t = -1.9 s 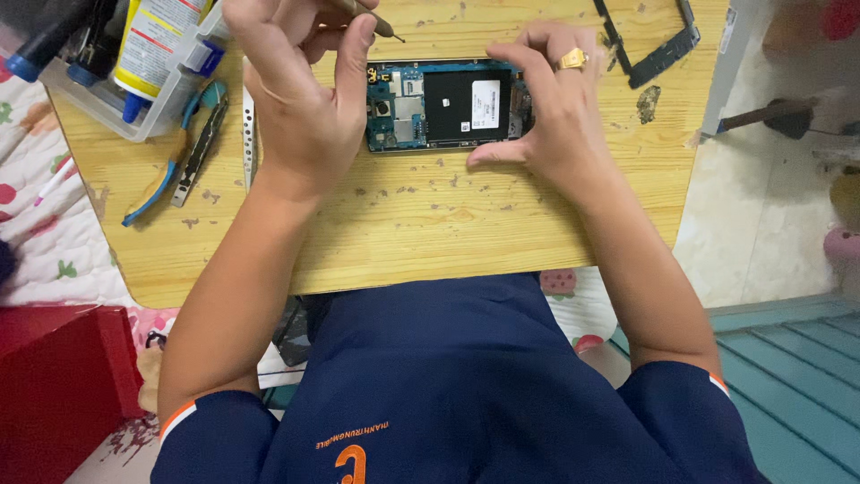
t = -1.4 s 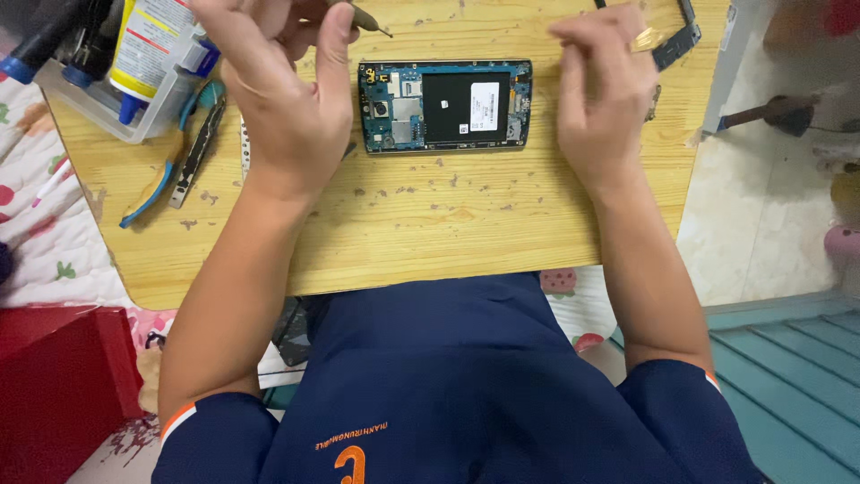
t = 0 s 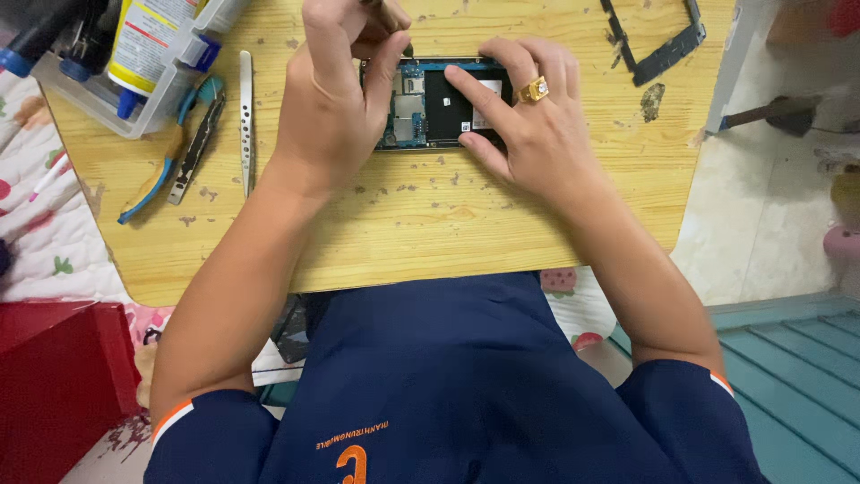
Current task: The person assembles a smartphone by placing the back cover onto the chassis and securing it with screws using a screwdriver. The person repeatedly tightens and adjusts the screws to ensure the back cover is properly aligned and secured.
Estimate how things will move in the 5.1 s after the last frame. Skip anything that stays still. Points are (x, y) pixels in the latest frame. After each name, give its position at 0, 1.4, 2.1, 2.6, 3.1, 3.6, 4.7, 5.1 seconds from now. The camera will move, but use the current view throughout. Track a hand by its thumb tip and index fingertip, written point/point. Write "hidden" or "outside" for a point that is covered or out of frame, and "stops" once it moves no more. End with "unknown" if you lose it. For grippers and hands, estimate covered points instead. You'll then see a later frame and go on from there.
black phone back cover frame: (650, 24) (650, 24) (650, 24) (650, 24) (650, 24) (650, 24) (556, 40) (448, 100)
small bronze screwdriver: (384, 15) hidden (423, 32) (421, 32) (425, 39) hidden (347, 6) (338, 6)
left hand: (397, 35)/(372, 2) (424, 39)/(454, 18) (429, 46)/(434, 10) (420, 38)/(435, 17) (422, 41)/(447, 15) (428, 36)/(441, 18) outside outside
right hand: (454, 127)/(454, 71) (451, 126)/(449, 70) (450, 132)/(449, 70) (450, 130)/(451, 71) (451, 127)/(451, 70) (451, 130)/(452, 71) (565, 82)/outside (470, 138)/(491, 57)

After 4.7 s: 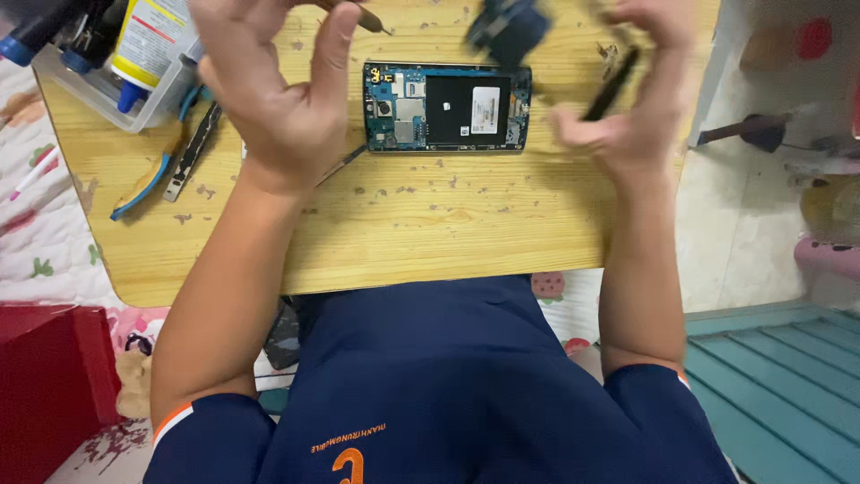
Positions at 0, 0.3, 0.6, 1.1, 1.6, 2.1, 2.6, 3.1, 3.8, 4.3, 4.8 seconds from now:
black phone back cover frame: (554, 54) (451, 107) (446, 109) (445, 109) (447, 108) (448, 108) (450, 79) (607, 29) (460, 108) (448, 112) (448, 114)
small bronze screwdriver: (360, 15) (350, 15) (356, 18) (359, 22) (363, 24) (337, 41) (280, 47) hidden hidden hidden hidden
left hand: (342, 6)/outside (324, 6)/outside (336, 7)/outside (340, 9)/outside (345, 7)/outside outside outside outside outside/(290, 13) outside outside/(319, 5)
right hand: (559, 94)/(620, 15) (468, 145)/(490, 69) (460, 141)/(473, 75) (461, 141)/(474, 71) (461, 142)/(469, 79) (461, 145)/(478, 68) (516, 99)/(496, 73) (639, 37)/(610, 12) (523, 117)/(491, 110) (470, 159)/(490, 112) (473, 157)/(502, 92)

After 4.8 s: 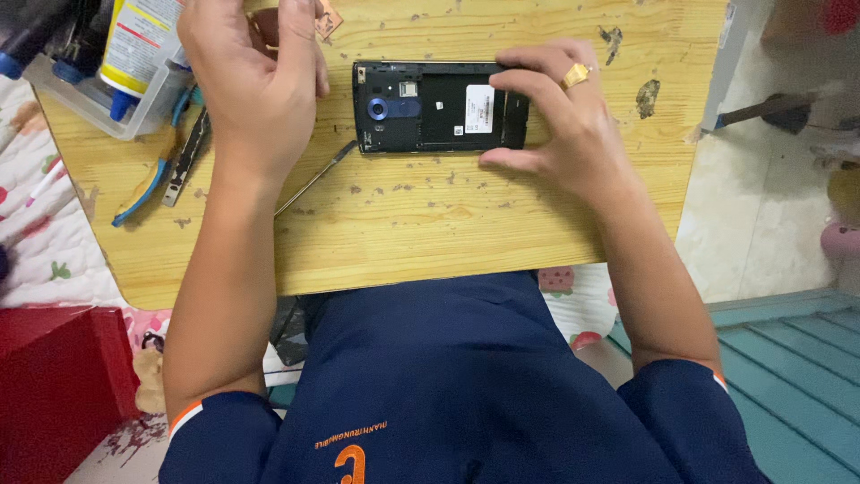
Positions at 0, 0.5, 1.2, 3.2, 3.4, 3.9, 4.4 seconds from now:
black phone back cover frame: (439, 108) (443, 108) (434, 128) (637, 11) stops
left hand: outside/(299, 0) outside/(292, 2) outside/(304, 31) outside outside/(430, 12) outside unknown
right hand: (470, 151)/(497, 82) (478, 147)/(520, 74) (463, 178)/(512, 126) (463, 53)/outside (445, 43)/(462, 9) (437, 24)/(450, 19) unknown

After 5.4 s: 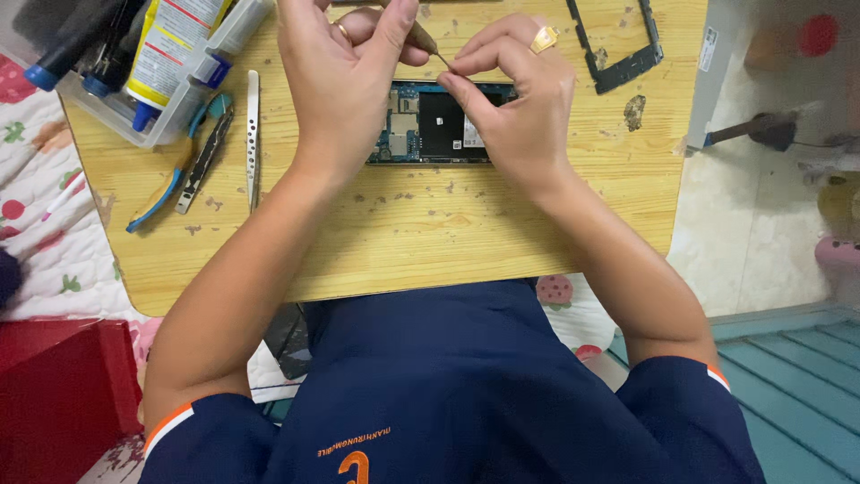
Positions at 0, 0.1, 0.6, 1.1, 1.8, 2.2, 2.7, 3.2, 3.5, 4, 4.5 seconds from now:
smartphone chassis: (439, 122) (439, 122) (439, 122) (439, 122) (456, 124) (456, 127) (454, 129) (455, 129) (456, 127) (454, 128) (444, 119)
small bronze screwdriver: (418, 35) (418, 35) (422, 38) (446, 36) (474, 49) hidden hidden hidden hidden hidden hidden
left hand: outside outside (417, 9)/outside (458, 46)/(448, 11) (474, 61)/(485, 16) (501, 63)/(536, 43) (495, 62)/(535, 48) (492, 68)/(539, 51) (493, 58)/(531, 39) (501, 62)/(533, 42) unknown
right hand: (438, 66)/(458, 74) (438, 67)/(459, 76) (440, 66)/(461, 76) (465, 179)/(498, 60) (465, 175)/(492, 74) (470, 177)/(493, 96) (473, 179)/(488, 101) (471, 175)/(488, 100) (473, 176)/(487, 100) (472, 175)/(487, 100) (468, 174)/(487, 92)

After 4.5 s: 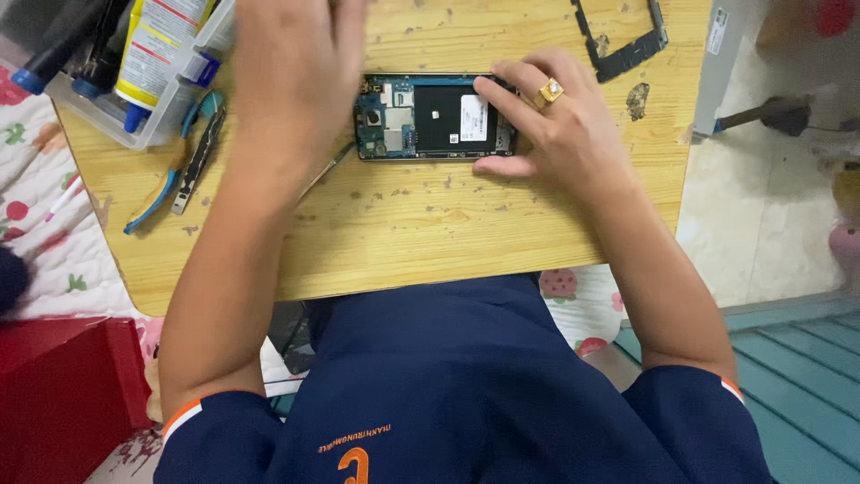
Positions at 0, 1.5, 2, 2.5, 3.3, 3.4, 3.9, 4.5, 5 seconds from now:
black phone back cover frame: (618, 20) outside (481, 91) (444, 121) (455, 122) (454, 131) (472, 98) (436, 122) (431, 116)
right hand: (465, 170)/(483, 86) (590, 56)/outside (505, 133)/(544, 56) (490, 155)/(508, 86) (538, 107)/(472, 136) (532, 112)/(467, 142) (565, 106)/(491, 109) (480, 159)/(481, 107) (472, 151)/(472, 108)

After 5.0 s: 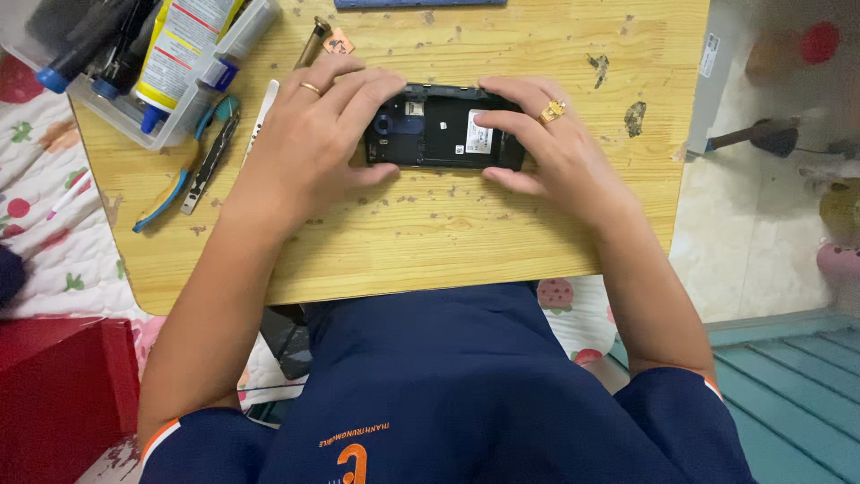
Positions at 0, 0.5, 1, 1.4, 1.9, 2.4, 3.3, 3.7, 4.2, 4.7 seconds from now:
smartphone chassis: (445, 126) (445, 128) (436, 133) (430, 138) (432, 143) (440, 126) (458, 159) (465, 184) (463, 169) (454, 130)
black phone back cover frame: (445, 126) (445, 126) (436, 130) (433, 137) (432, 144) (443, 126) (459, 160) (466, 182) (462, 170) (451, 133)
left hand: (385, 167)/(395, 86) (389, 163)/(385, 102) (394, 171)/(396, 80) (391, 135)/(379, 137) (400, 133)/(395, 130) (394, 125)/(390, 94) (410, 132)/(415, 137) (420, 120)/(410, 143) (414, 117)/(421, 127) (427, 126)/(425, 117)
right hand: (479, 162)/(481, 121) (476, 171)/(476, 113) (475, 177)/(452, 81) (469, 173)/(476, 101) (433, 121)/(469, 122) (474, 109)/(483, 128) (437, 111)/(455, 138) (426, 137)/(459, 154) (434, 115)/(443, 143) (458, 65)/(451, 93)

